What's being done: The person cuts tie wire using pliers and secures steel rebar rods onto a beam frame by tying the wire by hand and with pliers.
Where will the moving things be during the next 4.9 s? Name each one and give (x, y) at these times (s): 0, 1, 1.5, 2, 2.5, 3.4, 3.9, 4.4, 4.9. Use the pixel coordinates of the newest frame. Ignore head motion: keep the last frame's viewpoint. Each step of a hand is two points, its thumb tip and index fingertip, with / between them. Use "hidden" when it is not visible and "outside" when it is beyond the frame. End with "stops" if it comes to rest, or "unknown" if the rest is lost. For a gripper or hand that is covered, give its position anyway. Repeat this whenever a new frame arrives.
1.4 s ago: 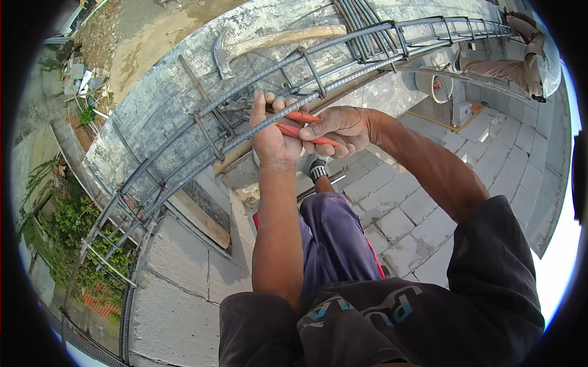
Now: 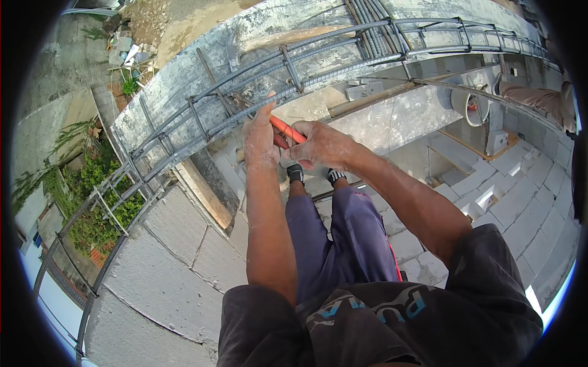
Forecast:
orange-handled pliers: (271, 124) (272, 128) (276, 126) (287, 130) (333, 164) (375, 170) (390, 178) (382, 154) (378, 124)
thin tie wire: (308, 163) (349, 148) (358, 138) (316, 150) hidden hidden hidden hidden hidden
left hand: (270, 99)/(270, 113) (264, 103)/(270, 111) (265, 99)/(273, 109) (278, 98)/(285, 111) (329, 162)/(324, 161) (384, 152)/(383, 151) (401, 158)/(398, 158) (385, 132)/(386, 135) (381, 107)/(380, 107)
right hand: (289, 159)/(294, 151) (353, 132)/(346, 149) (348, 129)/(340, 119) (295, 141)/(297, 138) (334, 186)/(337, 173) (390, 181)/(383, 179) (403, 183)/(397, 187) (419, 174)/(405, 168) (405, 163)/(394, 160)

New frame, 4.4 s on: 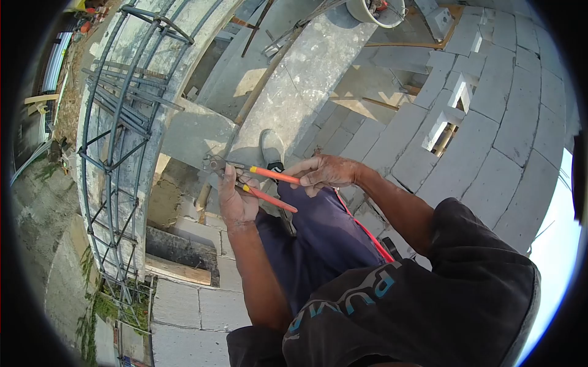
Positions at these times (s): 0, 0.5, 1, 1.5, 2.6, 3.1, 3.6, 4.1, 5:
orange-handled pliers: (250, 180) (232, 146) (193, 119) (184, 115) (257, 81) outside outside stops
thin tie wire: hidden hidden hidden (231, 130) (288, 117) (310, 96) (318, 89) (235, 160) (201, 195)
left hand: (225, 169)/(231, 168) (211, 139)/(213, 137) (173, 119)/(176, 116) (168, 121)/(168, 118) (248, 109)/(247, 97) outside (293, 98)/(279, 51) (230, 169)/(228, 153) (194, 196)/(194, 181)
right hand: (300, 179)/(286, 175) (281, 172)/(271, 173) (237, 126)/(231, 128) (239, 136)/(246, 134) (305, 88)/(301, 88) (327, 87)/(320, 87) (322, 93)/(309, 91) (247, 163)/(246, 162) (210, 198)/(211, 200)

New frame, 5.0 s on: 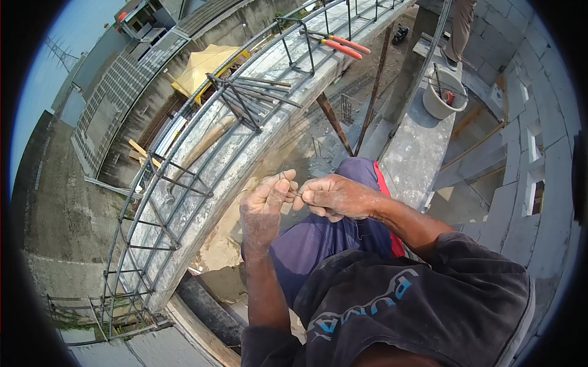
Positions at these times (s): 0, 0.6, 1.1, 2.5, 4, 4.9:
wooden-handled claw hammer: (199, 150) (199, 150) (199, 150) (191, 146) (419, 191) (405, 188)
thin tie wire: (292, 192) (283, 181) (324, 100) hidden (399, 176) (398, 149)
left hand: (285, 181)/(290, 175) (284, 184)/(286, 175) (179, 195)/(182, 188) (182, 182)/(183, 175) (210, 166)/(205, 165) (222, 150)/(216, 151)
right hand: (303, 194)/(300, 210) (286, 189)/(286, 208) (333, 96)/(330, 111) (198, 143)/(198, 134) (414, 198)/(418, 206) (406, 157)/(403, 160)

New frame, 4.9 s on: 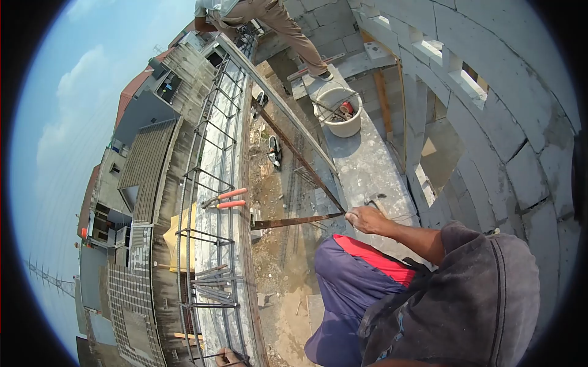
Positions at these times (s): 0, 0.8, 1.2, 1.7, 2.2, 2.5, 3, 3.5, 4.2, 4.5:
thin tie wire: (338, 216) (236, 332) (237, 358) (242, 360) (241, 358) (242, 358) (243, 358) (245, 357) stops
left hand: (226, 334)/(225, 334) (228, 349)/(229, 347) (231, 353)/(231, 351) (231, 357)/(233, 355) (236, 360)/(233, 357) stops
right hand: (348, 216)/(351, 216) (246, 342)/(238, 338) (244, 359)/(241, 359) (250, 361)/(245, 358) (244, 357)/(242, 355) (244, 357)/(242, 355) (244, 359)/(243, 357) (248, 357)/(244, 355) (254, 358)/(246, 354) (257, 358)/(249, 352)

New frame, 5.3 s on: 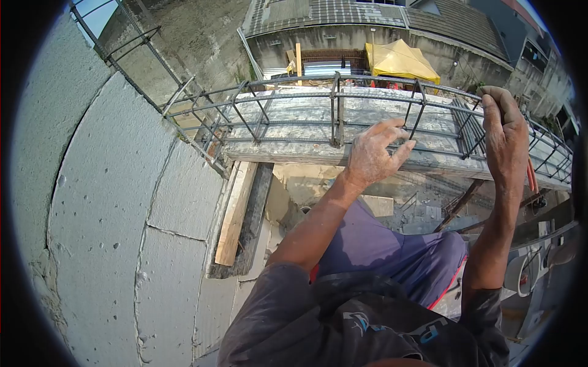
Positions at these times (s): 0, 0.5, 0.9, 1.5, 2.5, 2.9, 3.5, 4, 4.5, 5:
thin tie wire: (478, 87) (442, 67) (438, 64) (438, 69) (437, 81) (435, 85) (437, 81) (366, 13) (267, 54) (238, 87)
left hand: (413, 148)/(403, 139) (222, 134)/(196, 131) (223, 134)/(209, 133) (223, 133)/(204, 132) (224, 137)/(205, 135) (223, 141)/(204, 136) (242, 177)/(231, 183) (217, 120)/(215, 125) (194, 127)/(204, 128) (198, 116)/(208, 124)
right hand: (489, 98)/(484, 92) (453, 81)/(455, 80) (453, 84)/(454, 82) (454, 83)/(454, 82) (452, 83)/(452, 80) (451, 88)/(450, 85) (450, 88)/(448, 84) (367, 8)/(372, 17) (281, 46)/(281, 52) (248, 87)/(246, 91)

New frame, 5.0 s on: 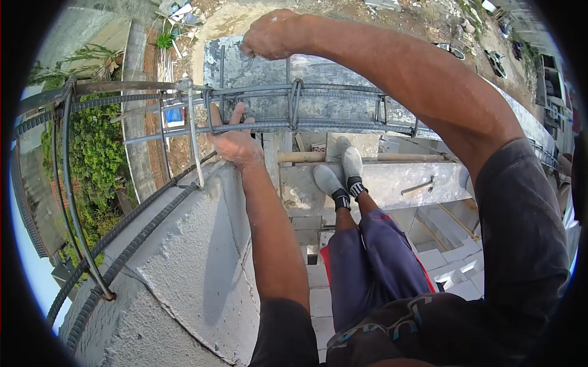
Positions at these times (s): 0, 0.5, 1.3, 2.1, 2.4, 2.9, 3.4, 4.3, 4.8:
thin tie wire: (241, 48) hidden hidden hidden hidden (222, 78) (223, 85) (222, 92) (222, 94)
left hand: (207, 121)/(211, 109) (207, 116)/(214, 104) (203, 121)/(216, 106) (201, 121)/(217, 107) (207, 120)/(219, 110) (202, 118)/(217, 112) (195, 121)/(209, 108) (195, 120)/(212, 104) (194, 126)/(217, 106)
right hand: (261, 49)/(255, 51) (239, 64)/(237, 66) (230, 74)/(228, 76) (226, 76)/(223, 77) (233, 75)/(230, 77) (230, 85)/(229, 86) (237, 83)/(226, 89) (237, 81)/(227, 87) (237, 81)/(229, 85)

